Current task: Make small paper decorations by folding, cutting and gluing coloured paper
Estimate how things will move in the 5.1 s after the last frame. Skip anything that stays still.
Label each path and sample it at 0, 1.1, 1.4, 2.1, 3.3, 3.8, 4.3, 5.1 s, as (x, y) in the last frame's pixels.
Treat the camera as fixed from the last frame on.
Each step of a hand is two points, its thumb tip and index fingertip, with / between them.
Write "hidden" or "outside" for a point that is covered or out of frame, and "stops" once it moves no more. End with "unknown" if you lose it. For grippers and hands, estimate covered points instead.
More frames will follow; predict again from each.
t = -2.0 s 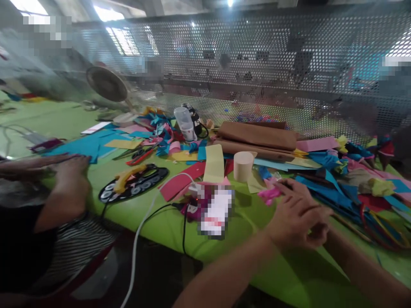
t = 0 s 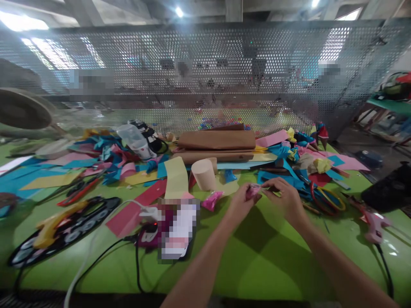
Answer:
light pink folded paper decoration: (254, 191) (253, 191) (253, 192) (253, 194) (251, 188) (233, 187) (219, 187) (219, 187)
left hand: (260, 194)/(257, 191) (260, 194)/(258, 188) (261, 194)/(259, 191) (261, 196)/(258, 195) (258, 192)/(254, 179) (261, 202)/(265, 191) (253, 192)/(255, 183) (249, 191)/(247, 181)
right hand: (264, 190)/(263, 188) (263, 191)/(261, 189) (264, 188)/(264, 188) (262, 189)/(261, 187) (266, 179)/(266, 178) unknown

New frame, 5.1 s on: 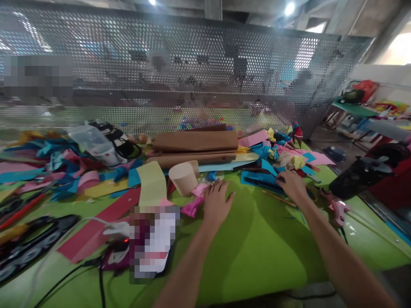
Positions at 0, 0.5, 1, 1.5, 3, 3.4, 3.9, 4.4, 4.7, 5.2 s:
blue paper sheet: (261, 179) (263, 170) (257, 189) (257, 178) (265, 179) (265, 179) (265, 179) hidden hidden hidden
small brown paper piece: hidden hidden hidden hidden (261, 165) (266, 161) (266, 165) (239, 187) (242, 193) (242, 195)
left hand: (232, 192)/(230, 183) (233, 191)/(232, 183) (249, 202)/(250, 188) (253, 208)/(251, 192) (248, 209)/(251, 197) (246, 205)/(249, 194) (244, 195)/(243, 184) (237, 189)/(240, 187) (242, 195)/(240, 189) (239, 196)/(236, 186)
right hand: (278, 179)/(277, 179) (278, 169)/(277, 169) (264, 182)/(262, 181) (269, 180)/(264, 175) (266, 163)/(267, 159) (275, 153)/(273, 151) (277, 159)/(277, 160) (256, 184)/(254, 172) (254, 191)/(250, 181) (253, 196)/(247, 191)

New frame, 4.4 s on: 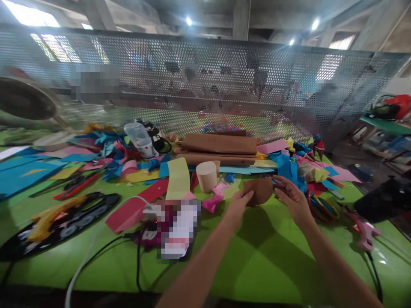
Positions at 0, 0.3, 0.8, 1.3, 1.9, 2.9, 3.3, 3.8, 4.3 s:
small brown paper piece: (258, 190) (261, 197) (260, 199) (260, 197) (261, 192) (259, 196) (256, 199) (259, 189) (254, 189)
left hand: (257, 191)/(258, 190) (261, 198)/(258, 192) (258, 199)/(255, 189) (261, 200)/(263, 192) (259, 193)/(256, 183) (258, 194)/(258, 193) (251, 196)/(252, 194) (260, 194)/(260, 192) (261, 194)/(258, 194)
right hand: (276, 189)/(274, 178) (274, 195)/(270, 186) (272, 201)/(265, 195) unknown

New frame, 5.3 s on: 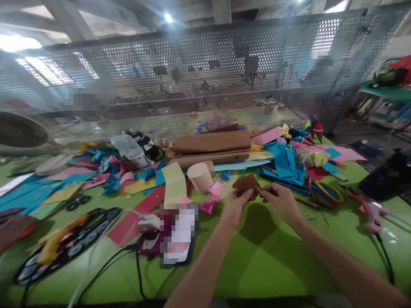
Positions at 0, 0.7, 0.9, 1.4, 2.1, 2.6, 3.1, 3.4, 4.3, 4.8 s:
small brown paper piece: (247, 185) (243, 184) (244, 185) (245, 185) (256, 190) (264, 191) (268, 192) (259, 186) (267, 184) (266, 186)
left hand: (254, 191)/(253, 189) (252, 189)/(249, 189) (253, 190)/(250, 190) (254, 191)/(251, 188) (261, 197)/(258, 195) (261, 200)/(258, 200) (264, 206)/(261, 206) (256, 197)/(253, 199) (255, 191)/(256, 189) (256, 193)/(258, 195)
right hand: (259, 192)/(261, 195) (255, 199)/(256, 198) (254, 198)/(255, 199) (254, 199)/(256, 202) (258, 195)/(260, 194) (256, 199)/(256, 193) (264, 188)/(268, 188) (279, 176)/(282, 178) (267, 187)/(268, 185) (266, 187)/(268, 186)

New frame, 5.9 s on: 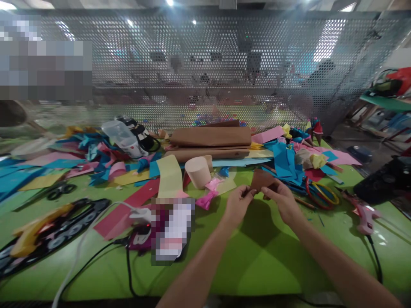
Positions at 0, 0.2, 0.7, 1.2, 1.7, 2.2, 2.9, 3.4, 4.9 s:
small brown paper piece: (261, 180) (264, 182) (264, 180) (269, 180) (263, 183) (269, 179) (269, 179) (270, 178) (265, 182)
left hand: (255, 191)/(253, 198) (255, 191)/(253, 198) (257, 191)/(254, 199) (255, 191)/(252, 200) (258, 192)/(256, 194) (257, 193)/(256, 196) (257, 192)/(258, 191) (258, 192)/(259, 190) (255, 190)/(254, 194)
right hand: (262, 188)/(263, 184) (258, 190)/(259, 188) (271, 180)/(272, 185) (268, 184)/(270, 182) (261, 189)/(261, 184) (267, 184)/(269, 183) (268, 183)/(270, 183) (268, 183)/(269, 183) (263, 187)/(263, 183)

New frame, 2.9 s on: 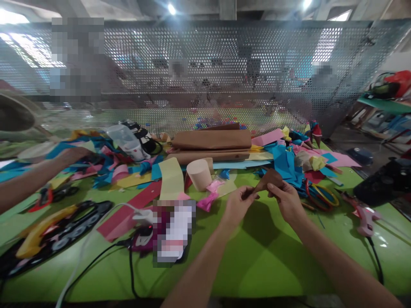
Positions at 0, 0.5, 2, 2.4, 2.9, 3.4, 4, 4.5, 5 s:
small brown paper piece: (269, 181) (269, 180) (265, 184) (261, 185) (257, 186) (250, 182) (258, 186) stops
red and yellow scissors: (320, 196) (320, 196) (320, 196) (320, 196) (320, 196) (320, 196) (321, 195) (317, 205) (310, 221)
left hand: (257, 194)/(258, 193) (258, 194)/(259, 192) (255, 192)/(255, 195) (253, 190)/(252, 194) (252, 188)/(252, 191) (244, 184)/(244, 186) (253, 188)/(252, 191) stops
right hand: (268, 185)/(270, 184) (267, 185)/(269, 184) (263, 189)/(263, 185) (259, 191)/(260, 188) (257, 193)/(257, 193) (286, 178)/(282, 173) (323, 197)/(320, 183) unknown

